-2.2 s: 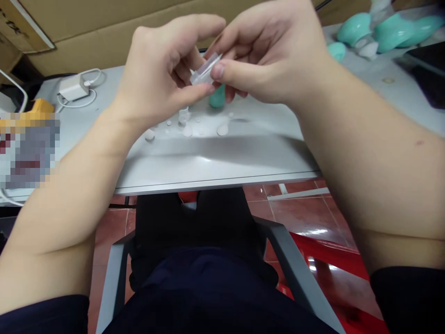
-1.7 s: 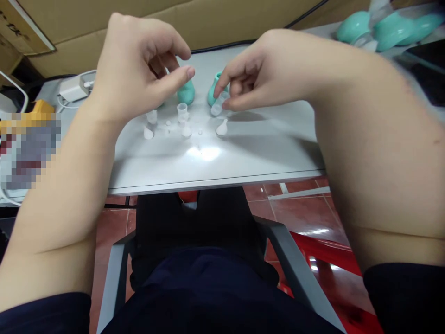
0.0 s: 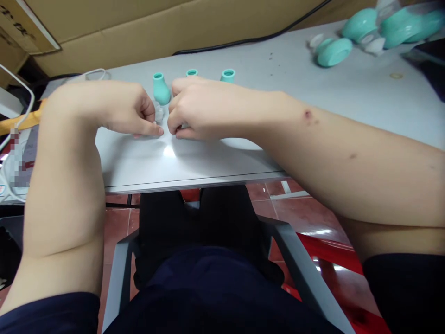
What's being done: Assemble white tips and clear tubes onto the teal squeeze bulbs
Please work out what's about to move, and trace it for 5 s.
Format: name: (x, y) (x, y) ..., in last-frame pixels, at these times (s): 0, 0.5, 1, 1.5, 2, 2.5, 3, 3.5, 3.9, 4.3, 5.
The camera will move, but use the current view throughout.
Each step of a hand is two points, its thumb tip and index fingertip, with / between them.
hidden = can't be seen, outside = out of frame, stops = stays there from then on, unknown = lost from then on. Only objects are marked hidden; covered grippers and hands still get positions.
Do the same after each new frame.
white cone tip: (159, 133) (157, 132) (153, 134) (147, 43) (168, 50) (169, 54) (170, 52) (176, 66) (173, 54) (176, 62) (145, 133)
tiny clear valve insert: (172, 135) (172, 136) (171, 137) (173, 59) (175, 46) hidden hidden hidden hidden hidden hidden
left hand: (158, 133)/(141, 134) (156, 134)/(139, 137) (150, 135)/(136, 138) (155, 66)/(154, 65) (180, 65)/(172, 67) (177, 68)/(176, 63) (179, 65)/(186, 50) (185, 82)/(187, 59) (181, 68)/(184, 50) (179, 80)/(190, 66) (146, 136)/(139, 125)

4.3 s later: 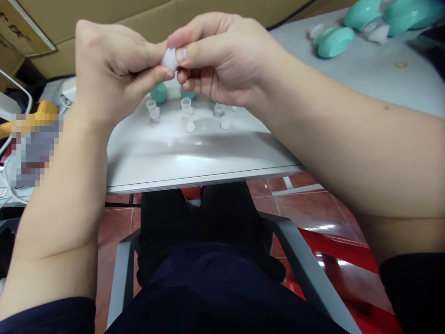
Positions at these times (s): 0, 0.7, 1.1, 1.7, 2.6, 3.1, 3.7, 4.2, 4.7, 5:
white cone tip: (170, 59) (143, 133) (153, 132) stops
clear plastic tube: (153, 110) (153, 110) (153, 110) (157, 114) (165, 65) (167, 61) (168, 69) (167, 65) stops
small white round cap: (171, 118) hidden hidden hidden (171, 61) (173, 62) (173, 72) (171, 65) hidden hidden
left hand: (174, 78)/(185, 63) (144, 135)/(137, 125) (147, 128)/(139, 116) (146, 125)/(151, 118) (173, 64)/(166, 49) (176, 59)/(175, 43) (180, 75)/(175, 63) (181, 65)/(178, 61) (180, 73)/(177, 61) (180, 71)/(175, 57)
right hand: (173, 59)/(170, 41) (178, 108)/(172, 114) (176, 119)/(175, 125) unknown

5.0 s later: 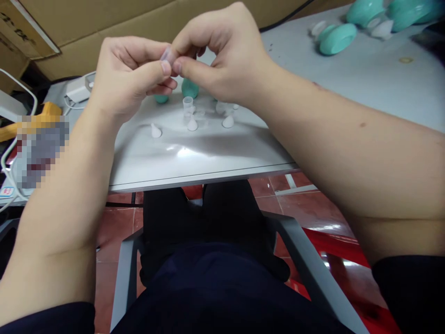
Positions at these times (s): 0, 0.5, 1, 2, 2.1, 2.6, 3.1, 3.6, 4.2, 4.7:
clear plastic tube: (168, 60) (167, 59) (179, 55) (178, 54) (180, 51) (181, 54) (180, 45) (180, 45) (182, 57) (182, 58)
teal squeeze bulb: (161, 96) (161, 96) (160, 91) (157, 77) (157, 75) (161, 77) (161, 68) (163, 67) (164, 76) (164, 77)
small white round cap: hidden hidden hidden (176, 45) (176, 41) (178, 46) (178, 36) hidden hidden hidden
left hand: (183, 69)/(178, 56) (160, 79)/(165, 59) unknown
right hand: (180, 60)/(168, 66) (174, 58)/(167, 63) (191, 44)/(183, 34) (178, 60)/(181, 41) (176, 54)/(182, 37) (174, 51)/(185, 42) (172, 40)/(185, 35) (173, 38)/(187, 40) (176, 63)/(184, 50) (176, 67)/(183, 52)

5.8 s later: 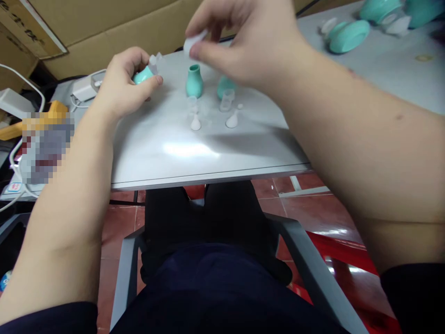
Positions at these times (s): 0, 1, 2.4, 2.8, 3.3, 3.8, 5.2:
white cone tip: (194, 44) (187, 61) (185, 69) (158, 33) (138, 51) (140, 53) (142, 48)
clear plastic tube: (156, 64) (173, 64) (175, 73) (153, 56) (143, 69) (145, 70) (147, 67)
teal squeeze bulb: (143, 78) (152, 79) (159, 87) (154, 86) (152, 90) (155, 94) (153, 81)
small white round cap: (152, 59) (169, 64) (173, 71) (150, 52) hidden hidden (143, 69)
left hand: (173, 83)/(149, 76) (177, 84)/(172, 77) (193, 80)/(183, 82) (167, 57)/(157, 59) (168, 79)/(144, 43) (163, 74)/outside (196, 133)/(188, 124)
right hand: (190, 56)/(182, 48) (186, 69)/(190, 57) (186, 71)/(191, 67) (193, 61)/(177, 7) (190, 82)/(185, 89) (212, 91)/(206, 98) unknown

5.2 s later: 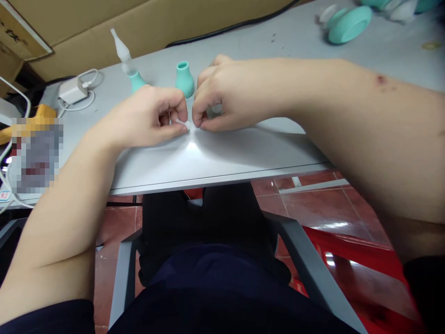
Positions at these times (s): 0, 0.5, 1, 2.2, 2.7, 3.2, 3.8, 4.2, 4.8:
white cone tip: (186, 126) (180, 98) (182, 92) (179, 82) (180, 78) (179, 69) (185, 89) (189, 100) (183, 76)
tiny clear valve insert: hidden (189, 98) (188, 88) hidden hidden hidden hidden hidden hidden
left hand: (187, 134)/(178, 126) (190, 115)/(170, 101) (195, 108)/(183, 93) (186, 102)/(182, 81) (185, 99)/(182, 81) (185, 81)/(188, 70) (190, 108)/(183, 97) (191, 115)/(184, 107) (187, 87)/(192, 79)

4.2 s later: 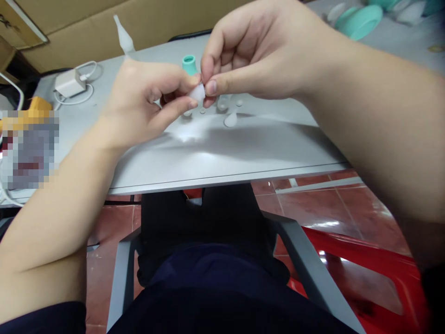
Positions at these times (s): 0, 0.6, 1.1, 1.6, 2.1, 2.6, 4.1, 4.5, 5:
white cone tip: (197, 94) (192, 68) (193, 85) (199, 93) (193, 66) (192, 76) (178, 117) (181, 128) (181, 128)
left hand: (199, 110)/(190, 102) (196, 80)/(201, 71) (199, 108)/(193, 93) (201, 122)/(192, 102) (219, 53)/(207, 57) (198, 95)/(194, 81) (172, 125)/(179, 118) (180, 124)/(181, 121) (186, 111)/(192, 98)
right hand: (199, 104)/(204, 80) (195, 62)/(202, 56) (192, 86)/(199, 76) (213, 95)/(207, 85) (196, 61)/(200, 58) (196, 68)/(203, 65) (216, 89)/(207, 97) (206, 114)/(201, 114) (203, 108)/(214, 118)

